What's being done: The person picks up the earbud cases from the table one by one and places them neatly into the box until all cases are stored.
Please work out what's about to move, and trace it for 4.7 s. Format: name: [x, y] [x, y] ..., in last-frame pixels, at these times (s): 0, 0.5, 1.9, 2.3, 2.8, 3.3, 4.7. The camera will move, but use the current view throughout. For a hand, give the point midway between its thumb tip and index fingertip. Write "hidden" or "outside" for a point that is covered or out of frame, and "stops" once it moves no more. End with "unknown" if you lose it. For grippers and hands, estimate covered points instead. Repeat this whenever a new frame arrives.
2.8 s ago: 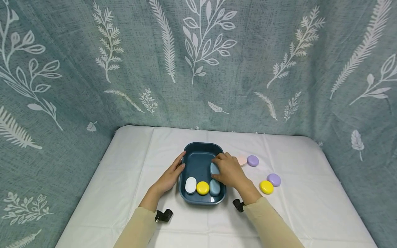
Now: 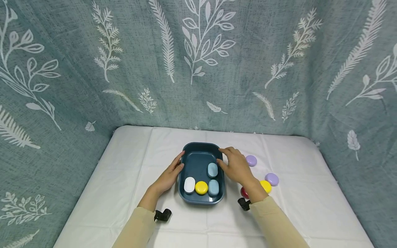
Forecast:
pale pink earbud case: hidden hidden [236, 161] [235, 160] [233, 158] [229, 158] [204, 169]
right hand: [222, 153] [232, 154] [237, 158] [236, 156] [233, 154] [228, 154] [205, 167]

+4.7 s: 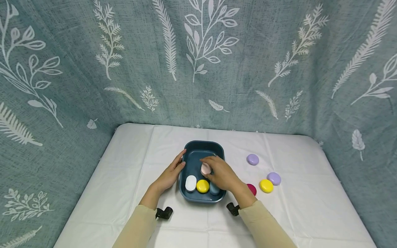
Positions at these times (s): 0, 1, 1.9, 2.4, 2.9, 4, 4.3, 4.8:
dark red round earbud case: [250, 189] [250, 189] [250, 189] [250, 189] [249, 190] [239, 174] [233, 171] [221, 168]
right hand: [206, 166] [205, 168] [231, 167] [246, 181] [248, 187] [238, 173] [232, 170] [221, 167]

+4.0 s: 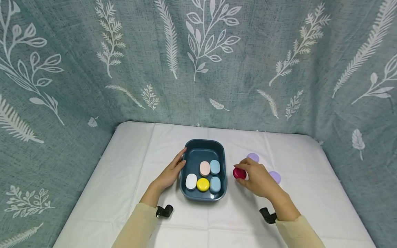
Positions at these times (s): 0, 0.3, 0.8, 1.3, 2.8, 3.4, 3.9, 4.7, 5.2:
dark red round earbud case: [239, 173] [233, 170] [222, 166] [211, 166] [193, 167] stops
right hand: [239, 172] [233, 169] [221, 166] [212, 165] [195, 164] [196, 164] [200, 163] [215, 162] [230, 163]

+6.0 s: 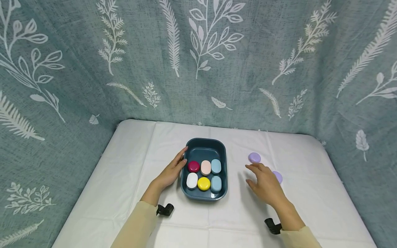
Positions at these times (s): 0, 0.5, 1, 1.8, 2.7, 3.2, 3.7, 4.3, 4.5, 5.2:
yellow round earbud case: [268, 184] [268, 184] [266, 183] [258, 177] [226, 156] [215, 152] stops
right hand: [249, 171] [259, 177] [265, 180] [258, 173] [228, 154] [217, 151] [215, 152] [216, 154] [216, 153] [224, 150]

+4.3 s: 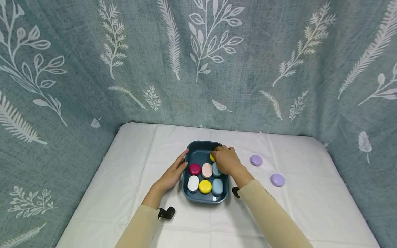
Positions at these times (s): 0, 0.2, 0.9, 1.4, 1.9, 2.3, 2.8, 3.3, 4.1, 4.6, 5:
lavender round earbud case: [256, 160] [256, 160] [256, 160] [256, 160] [256, 160] [256, 160] [254, 159] [252, 160] [242, 157] [234, 155] [225, 154]
right hand: [217, 156] [217, 155] [225, 152] [237, 149] [247, 152] [252, 155] [255, 157] [253, 156] [243, 154] [235, 152] [226, 152]

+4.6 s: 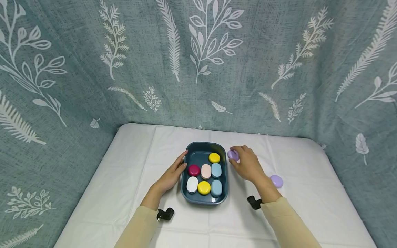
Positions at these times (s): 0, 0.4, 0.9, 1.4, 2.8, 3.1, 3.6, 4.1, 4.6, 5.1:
lavender round earbud case: [233, 156] [225, 155] [215, 157] [211, 158] [202, 158] stops
right hand: [234, 153] [225, 153] [216, 155] [212, 157] [211, 158] [217, 157] [235, 157] [255, 163] [269, 171] [275, 176]

